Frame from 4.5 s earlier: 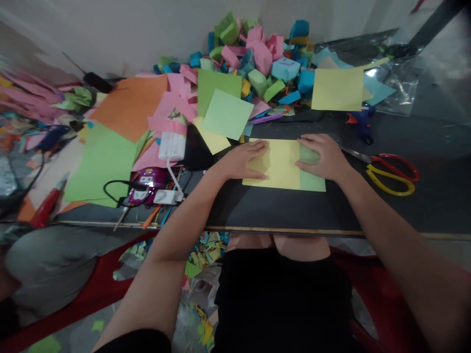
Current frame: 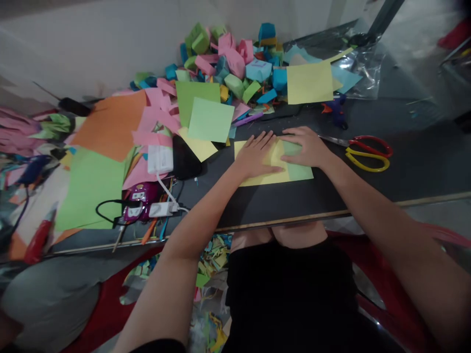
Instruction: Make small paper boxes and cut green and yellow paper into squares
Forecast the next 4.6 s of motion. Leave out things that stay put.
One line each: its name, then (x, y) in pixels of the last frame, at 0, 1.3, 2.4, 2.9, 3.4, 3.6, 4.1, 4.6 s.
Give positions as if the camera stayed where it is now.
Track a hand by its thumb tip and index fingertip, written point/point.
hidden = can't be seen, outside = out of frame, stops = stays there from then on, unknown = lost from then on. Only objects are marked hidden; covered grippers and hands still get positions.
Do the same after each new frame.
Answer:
left hand: (284, 170)/(278, 134) (284, 172)/(278, 134) (254, 173)/(259, 141) (242, 169)/(245, 142) (290, 161)/(280, 134) (292, 166)/(278, 135) (292, 172)/(278, 136) (280, 154)/(278, 138)
right hand: (279, 158)/(274, 138) (279, 165)/(270, 146) (279, 165)/(273, 147) (280, 165)/(273, 148) (279, 165)/(273, 149) (282, 160)/(274, 144) (280, 138)/(290, 133) (289, 132)/(283, 144)

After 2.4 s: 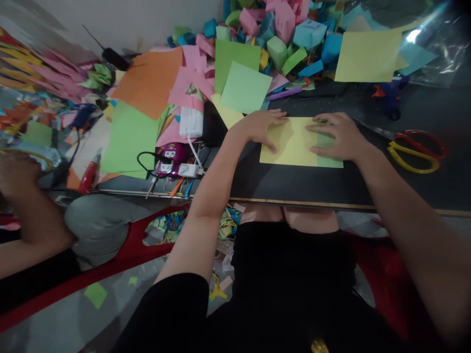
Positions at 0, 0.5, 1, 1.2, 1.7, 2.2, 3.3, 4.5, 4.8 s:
left hand: (280, 152)/(290, 120) (268, 146)/(275, 119) (322, 145)/(316, 115) (321, 152)/(313, 117) (320, 158)/(312, 118) (310, 137)/(311, 120) (306, 138)/(309, 117) stops
right hand: (308, 148)/(304, 129) (309, 148)/(304, 130) (308, 148)/(304, 131) (313, 143)/(307, 125) (315, 119)/(326, 117) (329, 113)/(316, 127) (321, 135)/(315, 116) (319, 158)/(310, 142) (317, 180)/(310, 164)

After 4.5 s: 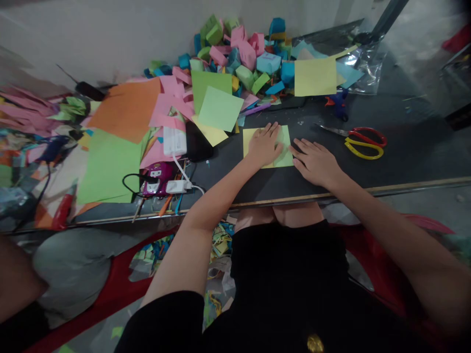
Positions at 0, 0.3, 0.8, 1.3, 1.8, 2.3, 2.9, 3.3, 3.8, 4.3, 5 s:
light green paper sheet: (284, 146) (284, 146) (284, 147) (285, 146) (286, 146) (284, 147) (284, 147) (283, 135) (285, 147) stops
right hand: (294, 159)/(285, 147) (296, 177)/(288, 165) (295, 151)/(299, 151) (290, 142)/(293, 143) (291, 127)/(293, 129) (296, 153)/(296, 155) (298, 167)/(298, 168) (258, 180)/(241, 159) (286, 152)/(293, 91) (284, 144)/(296, 87) (282, 128)/(269, 86)

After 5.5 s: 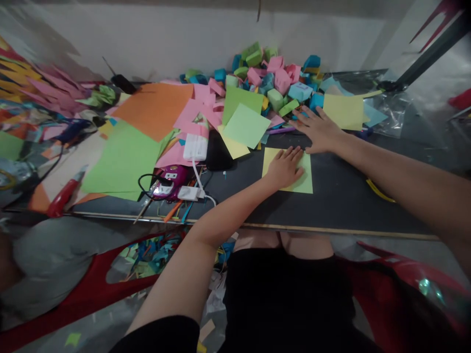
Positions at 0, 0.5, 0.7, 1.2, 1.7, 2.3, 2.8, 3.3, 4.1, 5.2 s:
right hand: (296, 153)/(286, 120) (304, 157)/(307, 119) (303, 159)/(303, 120) (302, 156)/(304, 112) (305, 167)/(301, 125) (306, 181)/(298, 136) (304, 191)/(291, 142) (303, 186)/(283, 140) (303, 155)/(319, 101) (305, 187)/(310, 133)

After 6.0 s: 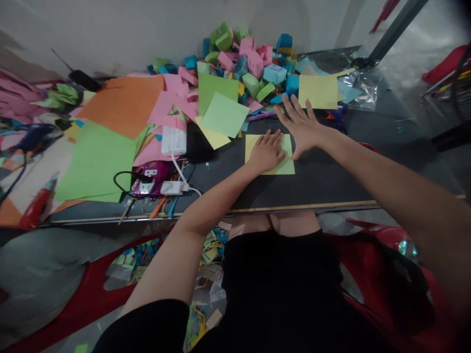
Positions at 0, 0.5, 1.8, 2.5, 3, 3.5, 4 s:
left hand: (282, 151)/(282, 133) (282, 151)/(283, 134) (244, 167)/(250, 159) (250, 170)/(253, 157) (250, 170)/(257, 152) (250, 168)/(256, 152) (258, 171)/(259, 150)
right hand: (279, 154)/(270, 105) (279, 139)/(269, 91) (287, 165)/(274, 147) (281, 166)/(276, 145) (280, 167)/(275, 144) (280, 167)/(275, 145) (276, 172)/(274, 143)

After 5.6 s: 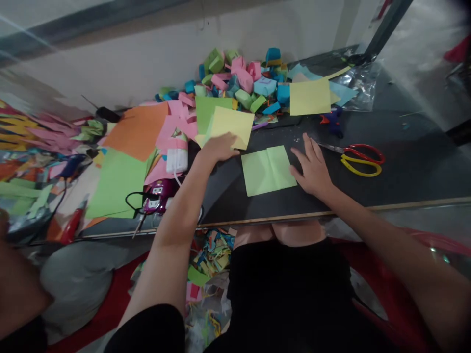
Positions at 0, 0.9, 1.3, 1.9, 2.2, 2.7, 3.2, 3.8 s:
light green paper sheet: (269, 170) (293, 188) (296, 169) (287, 158) (284, 159) (285, 160) (288, 157) (282, 139)
right hand: (291, 165)/(288, 147) (291, 162)/(286, 159) (286, 150)/(287, 150) (274, 136)/(272, 137) (262, 137)/(263, 143) (271, 140)/(272, 142) (306, 124)/(308, 126) (285, 129)/(289, 133)

